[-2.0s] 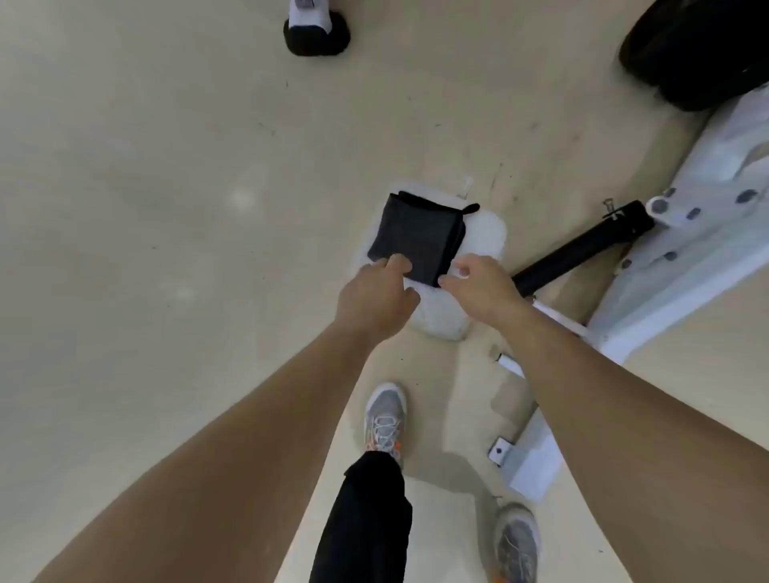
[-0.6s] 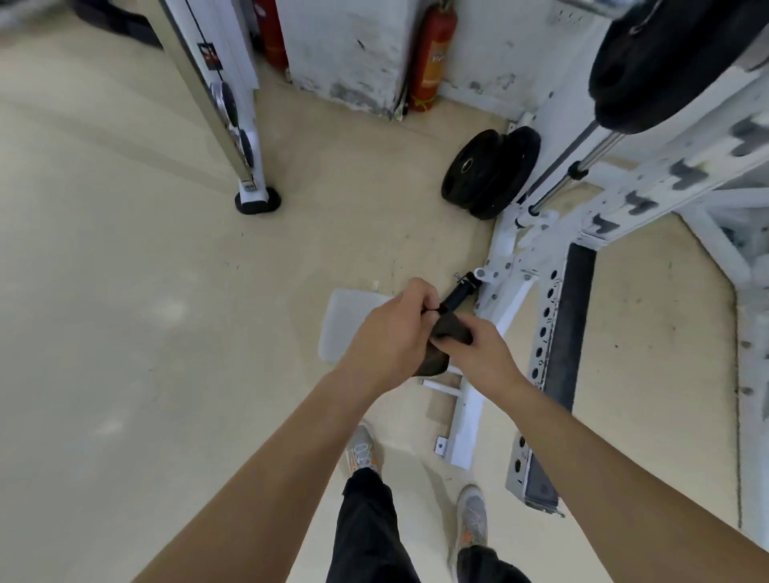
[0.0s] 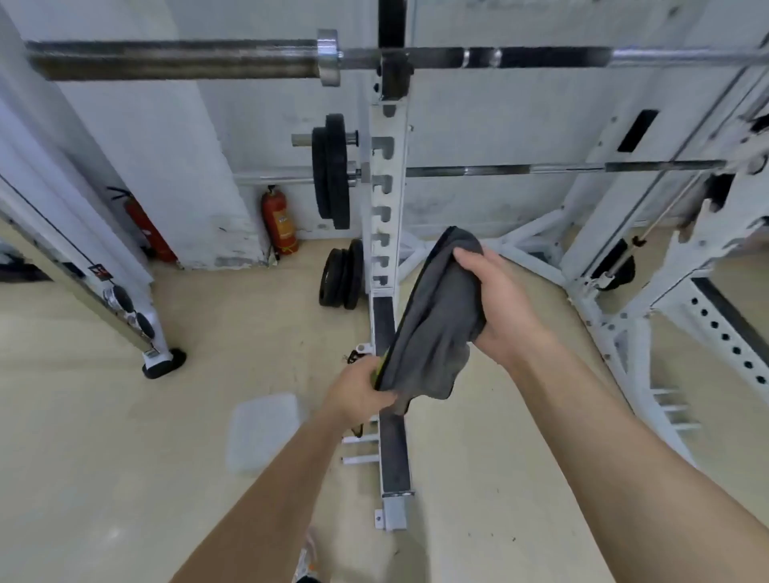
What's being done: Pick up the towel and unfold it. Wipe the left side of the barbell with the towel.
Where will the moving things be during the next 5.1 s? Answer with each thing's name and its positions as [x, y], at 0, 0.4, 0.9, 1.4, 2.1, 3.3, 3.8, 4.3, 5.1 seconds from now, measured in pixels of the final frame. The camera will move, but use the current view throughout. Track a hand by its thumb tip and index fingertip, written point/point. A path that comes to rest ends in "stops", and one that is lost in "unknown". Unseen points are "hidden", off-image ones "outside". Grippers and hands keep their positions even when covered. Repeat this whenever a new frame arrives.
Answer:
gray and green towel: [433, 322] [649, 358] [661, 216] [608, 74] [533, 88] [490, 71] [504, 68] [481, 70] [436, 66]
left hand: [395, 395]/[393, 382] [513, 320]/[522, 313] [594, 164]/[604, 174] outside/[562, 12] [514, 36]/[493, 63] [478, 26]/[469, 52] [485, 76]/[469, 72] [464, 69]/[488, 49] [425, 73]/[426, 60]
right hand: [452, 256]/[444, 249] outside outside [691, 7]/[655, 22] [534, 69]/[542, 56] [490, 67]/[497, 55] [511, 65]/[508, 48] [491, 60]/[485, 49] [466, 63]/[453, 52]

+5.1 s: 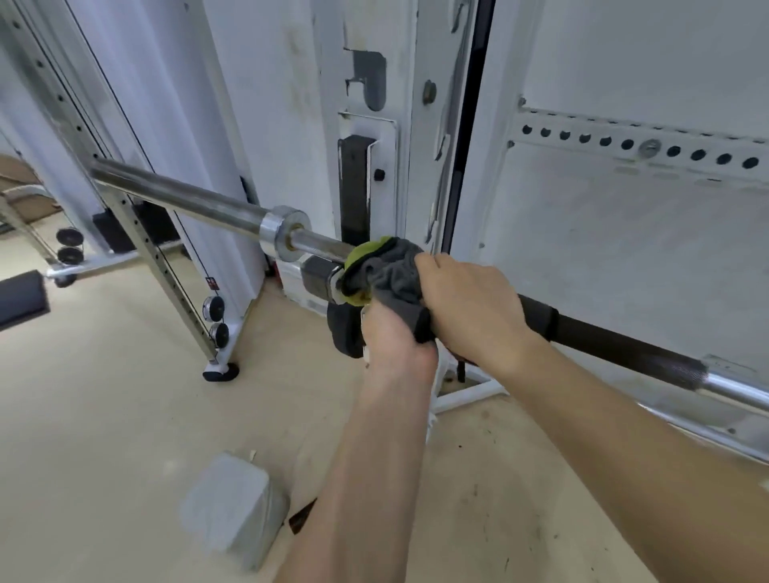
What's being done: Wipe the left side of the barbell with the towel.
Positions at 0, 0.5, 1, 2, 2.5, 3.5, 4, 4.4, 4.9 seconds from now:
gray and green towel: [396, 282] [332, 223] [301, 257] [287, 249] [291, 260] [338, 267] [325, 262] [334, 266] [333, 271]
left hand: [387, 282]/[403, 264] [260, 183]/[277, 193] [296, 241]/[326, 251] [287, 260]/[302, 254] [287, 300]/[287, 319] [313, 254]/[327, 229] [313, 236]/[329, 223] [288, 281]/[335, 216] [320, 262]/[327, 227]
right hand: [441, 291]/[429, 272] [395, 198]/[365, 158] [296, 240]/[314, 249] [271, 232]/[272, 250] [278, 258]/[275, 234] [365, 294]/[362, 265] [353, 268]/[320, 209] [358, 276]/[344, 240] [353, 268]/[334, 238]

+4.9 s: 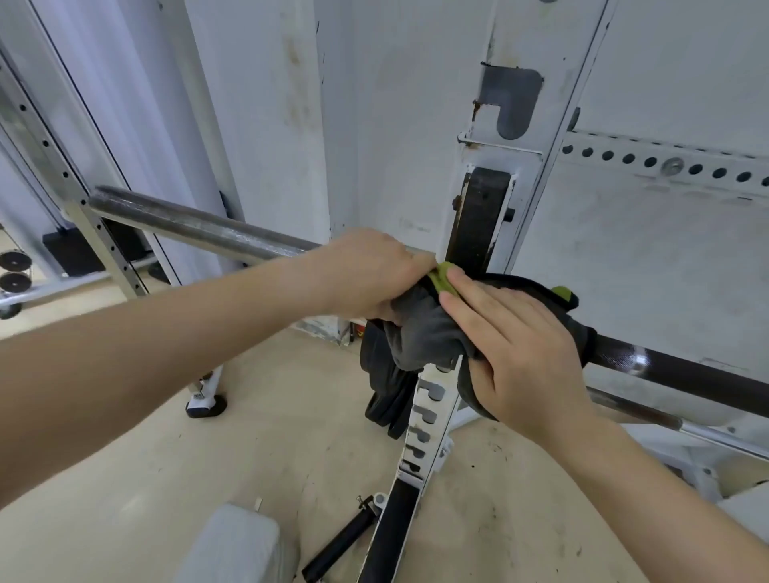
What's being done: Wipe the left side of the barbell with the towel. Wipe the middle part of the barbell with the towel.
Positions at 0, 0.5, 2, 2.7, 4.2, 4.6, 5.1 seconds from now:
gray and green towel: [440, 327] [443, 330] [362, 293] [401, 310] [740, 390] [713, 382] outside
left hand: [412, 313]/[414, 270] [407, 300]/[402, 283] [333, 318]/[278, 310] [402, 324]/[409, 312] [762, 316]/[736, 331] [710, 349]/[682, 327] outside
right hand: [482, 328]/[449, 290] [475, 328]/[443, 285] [423, 231]/[413, 216] [426, 268]/[394, 258] [734, 377]/outside outside outside

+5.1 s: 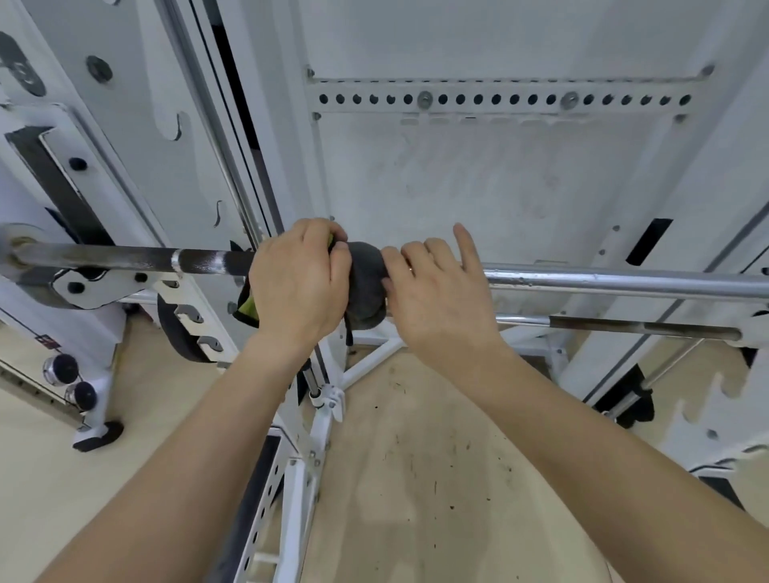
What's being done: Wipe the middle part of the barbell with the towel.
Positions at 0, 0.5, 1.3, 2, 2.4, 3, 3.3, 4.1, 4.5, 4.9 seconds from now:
gray and green towel: [361, 285] [324, 279] [407, 293] [652, 311] [506, 302] [605, 299] [533, 304] [682, 320] [410, 307] [423, 307]
left hand: [335, 239]/[339, 241] [259, 226]/[276, 221] [396, 254]/[383, 257] [675, 274]/[606, 275] [501, 239]/[466, 273] [616, 268]/[573, 271] [536, 272]/[507, 266] [725, 263]/[674, 281] [436, 259]/[410, 273] [447, 257]/[415, 264]
right hand: [398, 275]/[403, 259] [325, 290]/[335, 238] [420, 271]/[435, 274] [700, 262]/[695, 283] [534, 268]/[545, 273] [640, 282]/[731, 274] [566, 274]/[569, 275] outside [473, 264]/[456, 264] [489, 265]/[472, 260]

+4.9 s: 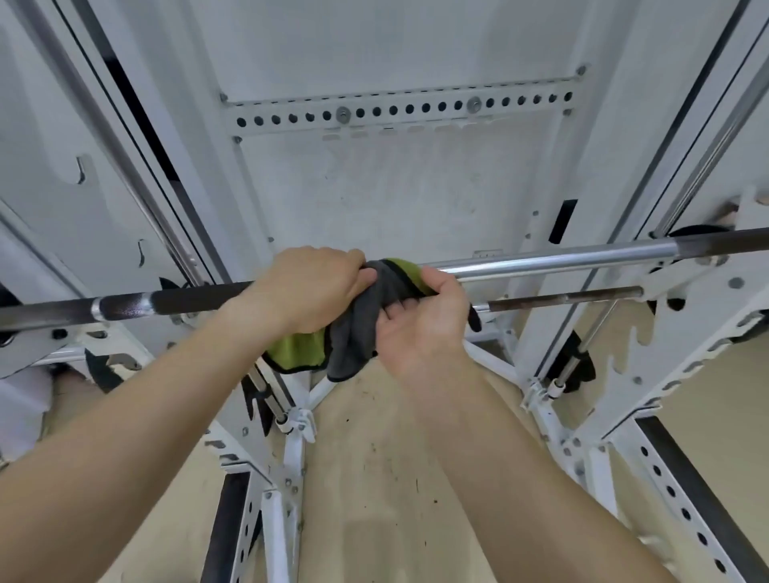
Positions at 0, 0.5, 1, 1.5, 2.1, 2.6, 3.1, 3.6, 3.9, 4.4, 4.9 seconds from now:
gray and green towel: [361, 315] [338, 314] [481, 286] [608, 290] outside [744, 273] [719, 279] outside outside [766, 256] [752, 258]
left hand: [375, 265]/[348, 276] [344, 285]/[329, 272] [466, 268]/[439, 265] [611, 249]/[593, 246] outside [754, 239]/[708, 233] [745, 239]/[701, 233] outside outside [751, 251]/[707, 227] outside
right hand: [412, 268]/[397, 265] [369, 276]/[357, 271] [508, 278]/[511, 253] [649, 236]/[645, 245] outside outside/[751, 229] [752, 222]/[734, 234] outside outside outside outside

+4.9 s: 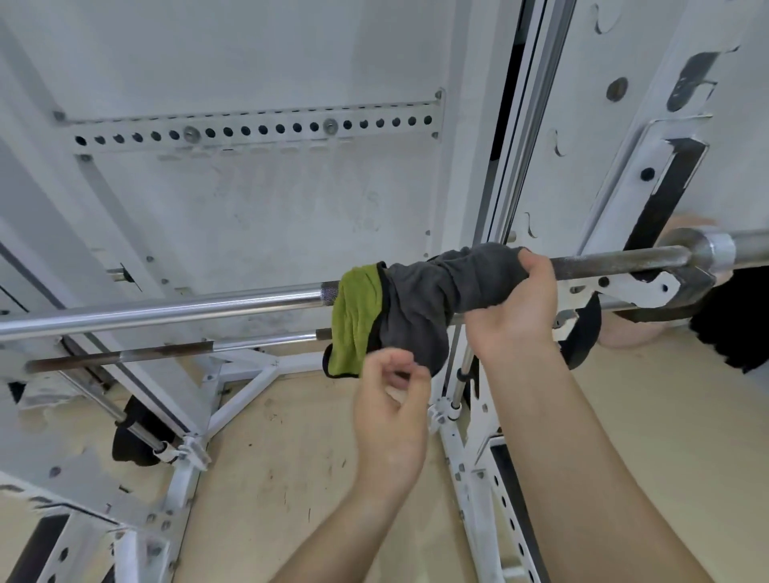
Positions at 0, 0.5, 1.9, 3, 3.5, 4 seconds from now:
gray and green towel: [418, 303] [369, 293] [548, 277] [537, 273] [562, 278] [483, 283]
left hand: [421, 364]/[415, 356] [280, 285]/[341, 271] [573, 234]/[602, 250] [531, 265]/[503, 276] [589, 261]/[551, 254] [491, 287]/[457, 263]
right hand: [514, 249]/[493, 242] [468, 268]/[435, 260] [673, 261]/[618, 254] [559, 274]/[571, 247] [554, 287]/[610, 270] [459, 315]/[478, 297]

